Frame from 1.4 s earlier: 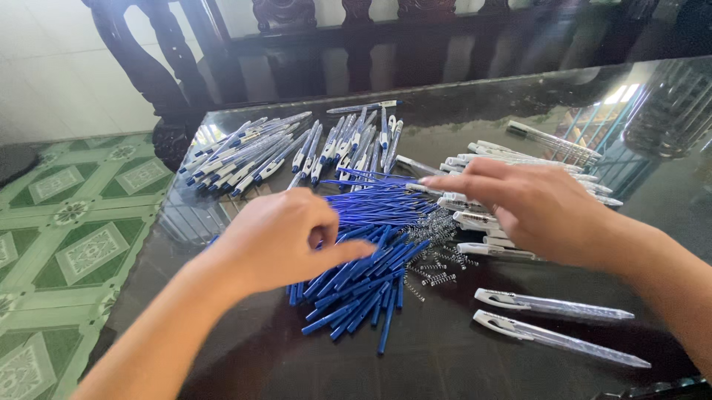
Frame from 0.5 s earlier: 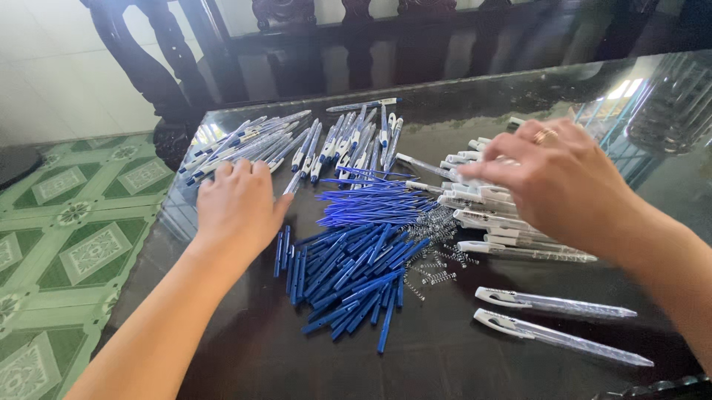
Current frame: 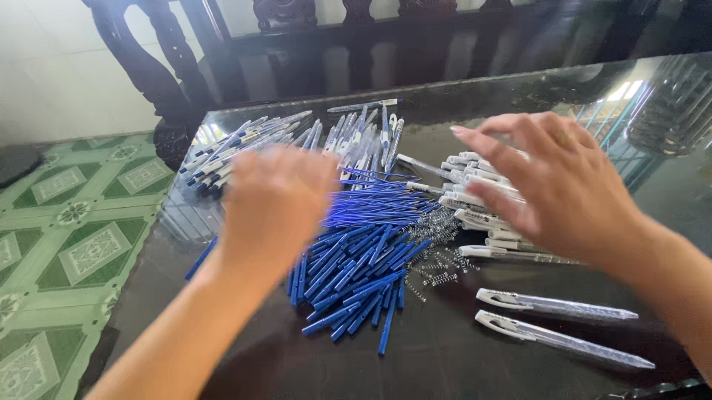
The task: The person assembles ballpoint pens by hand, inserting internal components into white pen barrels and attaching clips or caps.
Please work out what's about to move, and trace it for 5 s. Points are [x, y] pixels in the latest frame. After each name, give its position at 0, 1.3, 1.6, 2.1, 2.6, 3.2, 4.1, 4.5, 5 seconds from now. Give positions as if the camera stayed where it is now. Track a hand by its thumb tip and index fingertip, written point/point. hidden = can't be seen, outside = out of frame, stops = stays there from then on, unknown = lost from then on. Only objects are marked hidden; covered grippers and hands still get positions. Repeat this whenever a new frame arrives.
white and clear pen: [339, 161] [467, 197] [483, 176] [491, 167] [502, 153] [488, 180] hidden hidden hidden
blue plastic tube: hidden [394, 206] [364, 212] [331, 181] [312, 176] hidden hidden hidden hidden
blue ink refill: hidden hidden [412, 194] [407, 167] [416, 142] hidden hidden hidden hidden
white and clear pen: hidden hidden hidden hidden hidden hidden [224, 169] [223, 174] [458, 231]
left hand: [318, 168]/[321, 180] [369, 211]/[350, 239] [342, 221]/[321, 256] [314, 170]/[315, 212] [291, 164]/[297, 199] [352, 204]/[364, 193] [243, 191]/[222, 182] [223, 192]/[207, 191] [435, 256]/[441, 239]
right hand: [472, 192]/[464, 128] [502, 207]/[437, 189] [509, 187]/[457, 174] [535, 179]/[457, 155] [546, 167]/[465, 139] [553, 203]/[450, 174] [514, 186]/[486, 154] [500, 187]/[479, 150] [464, 237]/[436, 191]

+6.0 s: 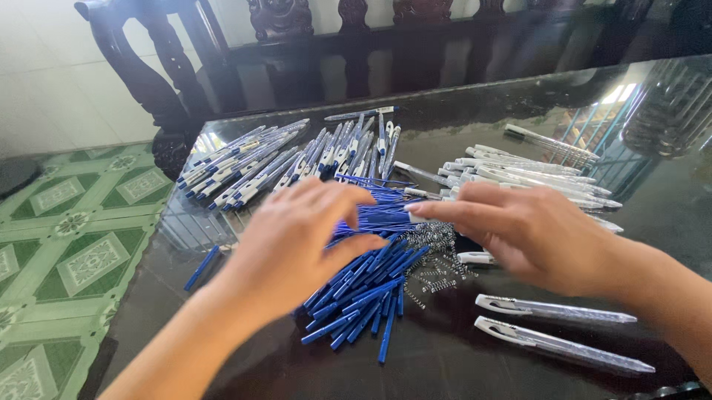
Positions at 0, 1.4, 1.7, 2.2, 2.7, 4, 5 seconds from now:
white and clear pen: [456, 211] [480, 192] [477, 200] [475, 204] [475, 204] [506, 189] hidden
white and clear pen: hidden hidden hidden hidden hidden [252, 195] [454, 229]
left hand: [383, 243]/[374, 206] [352, 256]/[318, 275] [412, 259]/[399, 223] [352, 217]/[355, 225] [349, 205]/[356, 205] [268, 210]/[230, 225] [412, 242]/[376, 253]
right hand: [471, 232]/[419, 211] [467, 208]/[449, 178] [445, 221]/[415, 223] [469, 219]/[430, 211] [466, 220]/[429, 210] [481, 205]/[464, 174] [462, 240]/[433, 218]

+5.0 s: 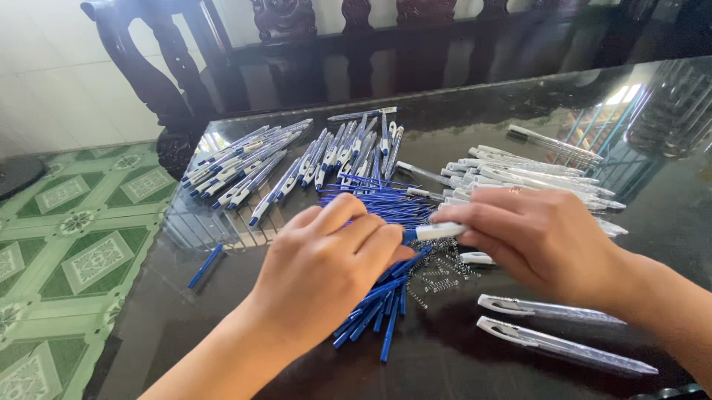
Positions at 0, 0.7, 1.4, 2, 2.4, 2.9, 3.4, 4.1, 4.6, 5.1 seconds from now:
white and clear pen: [456, 229] [458, 229] [475, 201] [470, 215] [485, 199] [548, 153] hidden hidden hidden hidden
white and clear pen: hidden hidden hidden hidden hidden hidden [251, 181] [446, 224] [441, 241] [489, 178]
left hand: [415, 242]/[379, 252] [386, 227]/[364, 267] [384, 217]/[358, 217] [428, 253]/[424, 268] [341, 209]/[347, 210] [273, 197]/[244, 190] [227, 219]/[240, 200] [388, 222]/[387, 217] [387, 246]/[373, 263] [324, 199]/[308, 235]
right hand: [464, 239]/[436, 218] [471, 229]/[434, 222] [466, 215]/[442, 197] [473, 210]/[424, 223] [480, 202]/[453, 191] [512, 181]/[486, 161] [488, 191]/[476, 153] [471, 236]/[441, 209] [459, 249]/[425, 226] [499, 192]/[458, 170]

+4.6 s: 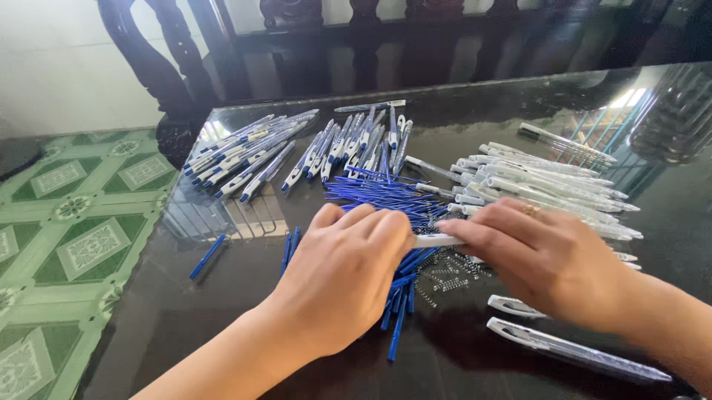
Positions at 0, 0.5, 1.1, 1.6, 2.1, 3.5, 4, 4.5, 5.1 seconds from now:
white and clear pen: [462, 239] [511, 175] [477, 222] [507, 196] [531, 179] hidden hidden hidden hidden
white and clear pen: hidden hidden hidden hidden [270, 167] [478, 226] [484, 208] [503, 182] [491, 197]
left hand: [405, 243]/[389, 260] [338, 191]/[322, 229] [411, 233]/[416, 225] [333, 190]/[320, 166] [295, 189]/[281, 183] [461, 265]/[422, 249] [403, 202]/[374, 240] [337, 187]/[333, 230] [398, 228]/[377, 182]
right hand: [478, 248]/[445, 223] [520, 191]/[479, 166] [516, 226]/[441, 213] [520, 198]/[476, 200] [545, 197]/[492, 176] [489, 226]/[452, 214] [498, 206]/[455, 197] [538, 201]/[461, 174] [519, 211]/[449, 189]

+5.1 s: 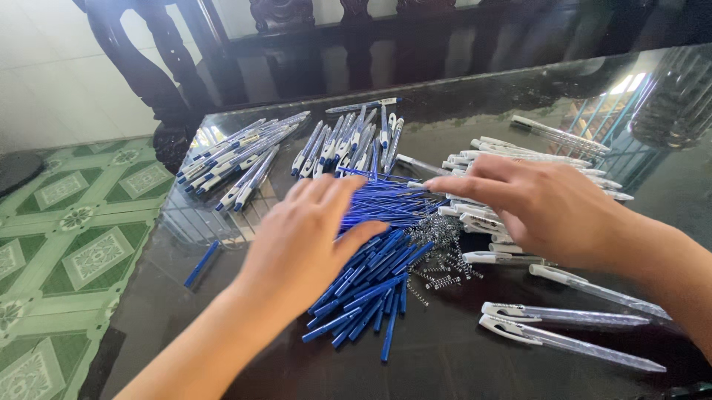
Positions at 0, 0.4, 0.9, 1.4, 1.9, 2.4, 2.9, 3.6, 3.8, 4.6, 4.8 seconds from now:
white and clear pen: [478, 191] [490, 178] [523, 161] hidden hidden hidden hidden hidden hidden hidden hidden
white and clear pen: hidden hidden [258, 173] [260, 178] [338, 154] [451, 222] [454, 233] [474, 208] [480, 199] [510, 180] [514, 181]
left hand: [384, 226]/[363, 181] [326, 188]/[330, 183] [266, 192]/[246, 183] [268, 194]/[240, 185] [300, 168]/[306, 173] [397, 226]/[374, 235] [398, 231]/[355, 263] [401, 243]/[382, 211] [431, 259]/[431, 237] [318, 184]/[311, 191] [317, 192]/[319, 185]
right hand: [507, 205]/[436, 185] [488, 195]/[448, 166] [521, 181]/[472, 176] [510, 179]/[480, 144] [465, 206]/[455, 141] [460, 234]/[451, 215] [480, 234]/[412, 226] [474, 201]/[443, 200] [474, 200]/[428, 207] [499, 194]/[459, 187] [515, 183]/[459, 186]

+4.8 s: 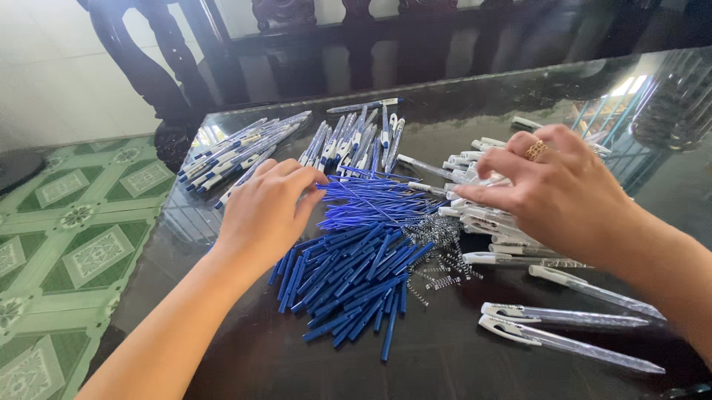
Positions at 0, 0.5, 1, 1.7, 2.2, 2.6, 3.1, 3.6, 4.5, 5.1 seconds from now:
white and clear pen: hidden [245, 175] [249, 191] [448, 225] [447, 236] [443, 236] [495, 168] [460, 206] [519, 159] hidden
white and clear pen: hidden hidden hidden hidden hidden hidden hidden hidden [232, 162] [248, 161]
left hand: [319, 193]/[321, 186] [259, 193]/[236, 171] [207, 211]/[218, 208] [397, 229]/[364, 239] [413, 246]/[378, 245] [400, 237]/[367, 260] [327, 230]/[295, 251] [406, 223]/[393, 232] [253, 189]/[234, 173] [233, 188]/[224, 180]
right hand: [518, 185]/[461, 188] [525, 172]/[519, 150] [501, 178]/[498, 129] [470, 239]/[447, 212] [465, 244]/[439, 224] [461, 241]/[425, 226] [494, 183]/[476, 166] [463, 212]/[439, 205] [521, 173]/[499, 152] [496, 193]/[482, 145]

